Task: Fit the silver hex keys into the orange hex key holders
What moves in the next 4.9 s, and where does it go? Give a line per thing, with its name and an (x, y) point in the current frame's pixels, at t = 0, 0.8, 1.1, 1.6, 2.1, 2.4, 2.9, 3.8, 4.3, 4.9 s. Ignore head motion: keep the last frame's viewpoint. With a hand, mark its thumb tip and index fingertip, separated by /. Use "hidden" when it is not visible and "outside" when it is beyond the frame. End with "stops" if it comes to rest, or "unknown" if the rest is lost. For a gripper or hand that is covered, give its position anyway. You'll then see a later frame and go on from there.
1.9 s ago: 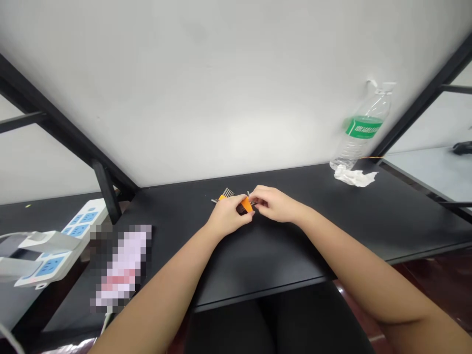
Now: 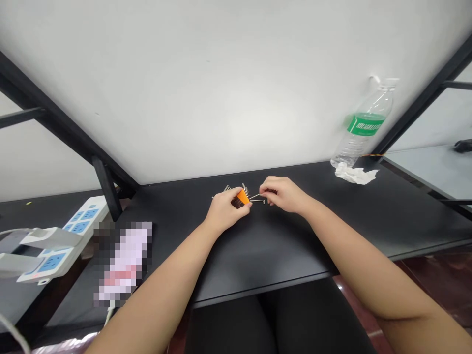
thin silver hex key: (258, 201) hidden hidden hidden (258, 200) (268, 197) (254, 196) (254, 195) (250, 200) hidden
right hand: (266, 192)/(263, 199) (261, 195)/(258, 200) (256, 202)/(251, 203) (256, 201)/(253, 205) (266, 198)/(264, 200) (276, 203)/(275, 202) (264, 198)/(262, 201) (258, 196)/(252, 198) (254, 201)/(252, 205) (263, 203)/(263, 204)

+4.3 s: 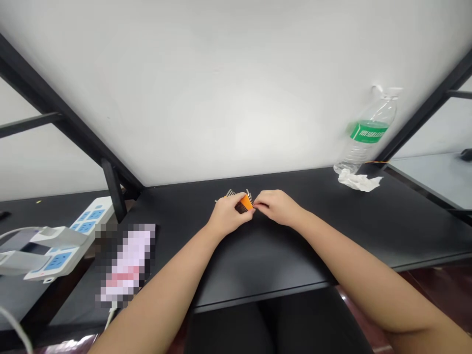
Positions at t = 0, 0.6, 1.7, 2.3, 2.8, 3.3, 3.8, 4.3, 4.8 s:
left hand: (251, 211)/(249, 204) (248, 206)/(245, 193) (248, 208)/(246, 193) (251, 210)/(250, 199) (250, 203)/(246, 192) (249, 202)/(245, 191) (253, 213)/(251, 199) (253, 211)/(251, 198) (256, 214)/(260, 202)
right hand: (256, 206)/(255, 210) (266, 207)/(266, 209) (264, 206)/(261, 210) (260, 201)/(254, 206) (252, 201)/(244, 198) (252, 208)/(240, 191) (255, 210)/(243, 194) (257, 209)/(247, 195) (250, 200)/(255, 199)

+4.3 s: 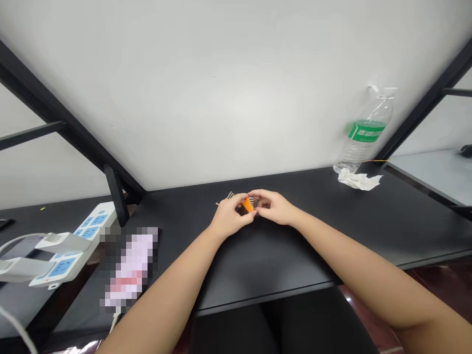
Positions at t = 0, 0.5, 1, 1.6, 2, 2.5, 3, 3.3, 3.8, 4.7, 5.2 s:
orange hex key holder: (248, 206) (253, 208) (258, 207) (246, 201) (247, 206) (249, 207) (242, 204) (243, 204) (247, 211) (244, 203) (246, 205)
medium silver hex key: hidden hidden hidden hidden hidden hidden hidden hidden (252, 207) (261, 201) (260, 204)
left hand: (254, 213)/(252, 199) (257, 215)/(261, 203) (258, 218)/(258, 200) (247, 205)/(252, 206) (242, 208)/(247, 207) (247, 207)/(247, 209) (240, 207)/(241, 204) (242, 208)/(245, 199) (249, 211)/(250, 206) (245, 209)/(248, 196) (248, 210)/(251, 197)
right hand: (258, 210)/(248, 197) (251, 202)/(256, 200) (257, 198)/(260, 198) (258, 201)/(260, 206) (271, 199)/(274, 201) (258, 204)/(258, 198) (273, 204)/(270, 203) (271, 204)/(267, 202) (253, 211)/(253, 208) (270, 204)/(269, 206) (265, 205)/(264, 204)

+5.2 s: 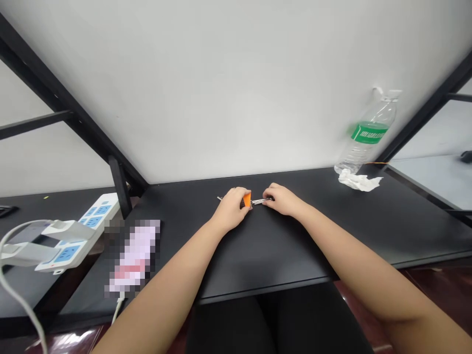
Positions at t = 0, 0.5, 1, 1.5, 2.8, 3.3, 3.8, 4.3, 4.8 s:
right hand: (265, 202)/(264, 201) (269, 203)/(268, 204) (266, 202)/(265, 202) (265, 198)/(260, 198) (269, 199)/(263, 196) (257, 204)/(255, 203) (270, 203)/(266, 202) (271, 203)/(265, 197) (267, 201)/(263, 199)

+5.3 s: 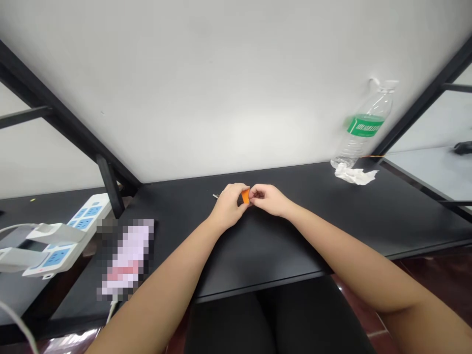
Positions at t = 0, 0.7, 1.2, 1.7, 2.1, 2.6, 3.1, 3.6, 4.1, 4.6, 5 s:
largest silver hex key: hidden hidden hidden hidden hidden hidden hidden hidden (262, 193) (266, 186) (254, 185)
right hand: (254, 201)/(251, 200) (255, 202)/(252, 199) (268, 198)/(264, 199) (265, 198)/(257, 192) (252, 204)/(252, 202) (256, 205)/(252, 203) (267, 203)/(263, 204) (265, 199)/(258, 194) (273, 191)/(269, 192) (276, 188)/(271, 186) (266, 185)/(259, 187)

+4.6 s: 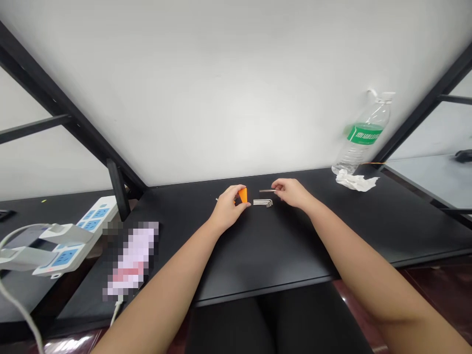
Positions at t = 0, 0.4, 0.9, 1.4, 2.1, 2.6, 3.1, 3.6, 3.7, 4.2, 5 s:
orange hex key holder: (243, 196) (246, 197) (245, 196) (246, 198) (249, 200) (247, 198) (244, 197) (245, 198) (246, 198) (246, 199) (250, 203)
largest silver hex key: (268, 191) (257, 190) (257, 190) (259, 190) (252, 193) (250, 192) (248, 189) (248, 191) stops
large silver hex key: (262, 201) (262, 201) (262, 201) (262, 201) (263, 200) (269, 199) (256, 192) (257, 193) (258, 193) (258, 194) (253, 197)
left hand: (248, 203)/(247, 189) (252, 205)/(249, 191) (250, 205)/(248, 190) (252, 208)/(251, 193) (254, 209)/(252, 191) (252, 208)/(250, 189) (251, 205)/(248, 189) (251, 206)/(249, 190) (251, 206)/(249, 190) (252, 208)/(250, 191) (256, 212)/(256, 197)
right hand: (278, 193)/(273, 191) (268, 190)/(262, 192) (269, 190)/(261, 193) (270, 190)/(263, 192) (274, 197)/(271, 198) (279, 202)/(277, 202) (268, 193)/(262, 196) (269, 192)/(262, 196) (269, 192)/(262, 197) (269, 193)/(261, 197) (260, 202)/(253, 201)

